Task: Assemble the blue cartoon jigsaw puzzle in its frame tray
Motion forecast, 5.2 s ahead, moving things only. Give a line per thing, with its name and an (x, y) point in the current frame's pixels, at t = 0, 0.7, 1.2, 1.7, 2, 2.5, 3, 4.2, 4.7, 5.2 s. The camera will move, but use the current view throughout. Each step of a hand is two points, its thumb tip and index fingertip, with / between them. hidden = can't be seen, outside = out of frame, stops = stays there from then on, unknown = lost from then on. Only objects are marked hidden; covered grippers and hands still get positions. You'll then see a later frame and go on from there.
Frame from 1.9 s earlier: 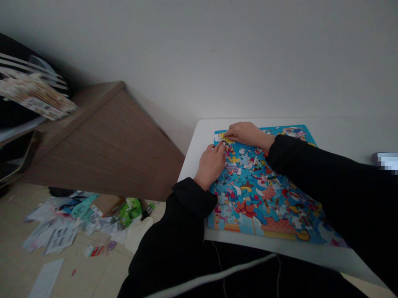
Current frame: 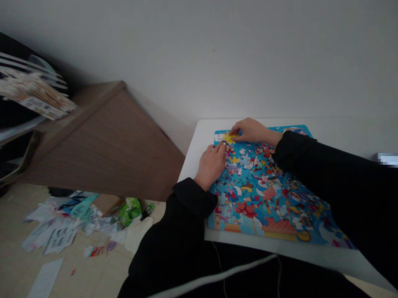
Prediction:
right hand: (233, 138)/(230, 135) (231, 136)/(229, 135) (234, 140)/(226, 135) (234, 137)/(229, 135) (233, 139)/(229, 135) (236, 136)/(230, 134) (231, 136)/(231, 134) (232, 130)/(234, 128) (268, 184)/(259, 182) (270, 224)/(252, 198)

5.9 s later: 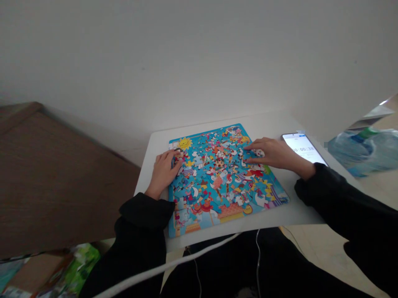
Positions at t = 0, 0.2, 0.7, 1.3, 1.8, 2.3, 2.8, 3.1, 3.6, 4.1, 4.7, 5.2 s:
right hand: (247, 159)/(246, 149) (244, 159)/(241, 149) (247, 157)/(248, 152) (258, 193)/(243, 179) (243, 165)/(244, 163) (273, 197)/(259, 179) (268, 198)/(261, 187) (266, 198)/(261, 190) (276, 195)/(270, 195) (269, 182)/(261, 173) (279, 189)/(273, 183) (268, 190)/(266, 187)

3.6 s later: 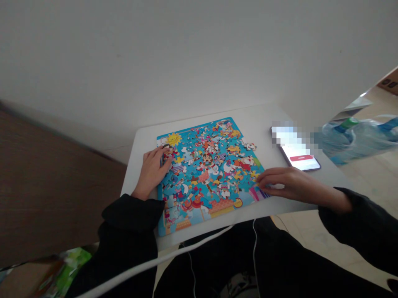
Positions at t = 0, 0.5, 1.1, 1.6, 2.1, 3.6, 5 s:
yellow and blue puzzle piece: (254, 177) (254, 178) (261, 181) (253, 183) (251, 181) (243, 164) (174, 140)
right hand: (265, 188)/(259, 188) (258, 175)/(251, 167) (267, 181)/(262, 176) (258, 183)/(255, 180) (254, 190)/(247, 180) (243, 172)/(239, 162) (177, 145)/(177, 141)

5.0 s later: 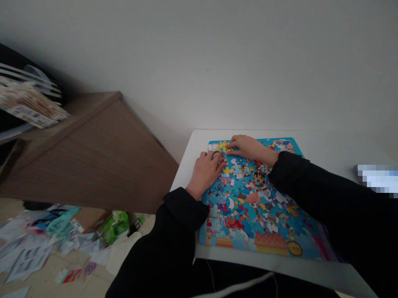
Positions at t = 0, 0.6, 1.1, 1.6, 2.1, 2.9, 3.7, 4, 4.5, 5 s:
yellow and blue puzzle piece: (225, 147) (234, 151) (240, 147) (237, 148) (234, 149) (231, 147) (230, 147) (231, 147) (239, 149) (237, 146)
left hand: (225, 163)/(222, 153) (224, 164)/(221, 153) (224, 164)/(221, 153) (224, 164)/(221, 153) (227, 155)/(224, 149) (228, 157)/(226, 149) stops
right hand: (227, 153)/(225, 148) (234, 153)/(233, 149) (239, 150)/(238, 145) (233, 143)/(231, 145) (234, 151)/(234, 147) (234, 147)/(230, 145) (231, 146)/(230, 144) (231, 146)/(231, 145) (237, 153)/(238, 153) (234, 147)/(232, 146)

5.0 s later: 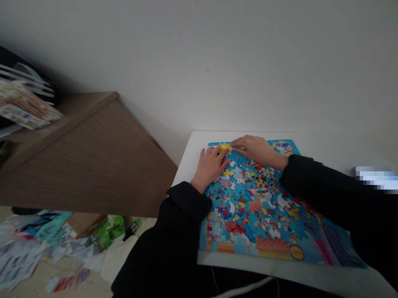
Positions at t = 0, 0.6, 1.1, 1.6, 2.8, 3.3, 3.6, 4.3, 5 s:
yellow and blue puzzle piece: (236, 148) (240, 149) (243, 149) (244, 149) (225, 150) (224, 149) stops
left hand: (230, 160)/(228, 150) (228, 158)/(226, 151) (226, 156)/(226, 151) (225, 155)/(226, 150) (219, 154)/(221, 151) (218, 154)/(219, 149) (216, 154)/(218, 153) stops
right hand: (234, 149)/(231, 148) (232, 148)/(232, 151) (249, 142)/(246, 142) (251, 152)/(249, 150) (230, 150)/(228, 147) (227, 148)/(225, 146) (227, 147)/(223, 147) (225, 154)/(223, 150) (219, 150)/(225, 152)

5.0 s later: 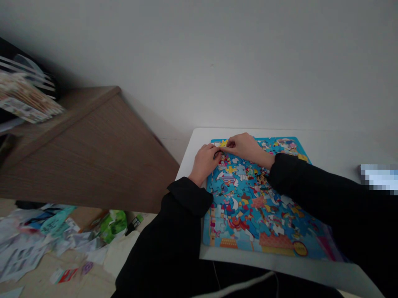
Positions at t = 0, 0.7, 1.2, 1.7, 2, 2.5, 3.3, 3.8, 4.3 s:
right hand: (222, 146)/(227, 148) (226, 152)/(224, 149) (228, 152)/(225, 148) (224, 153)/(226, 148) (237, 150)/(237, 146) (237, 154)/(236, 151) (233, 150)/(228, 148) (232, 151)/(226, 148) (232, 149)/(226, 141)

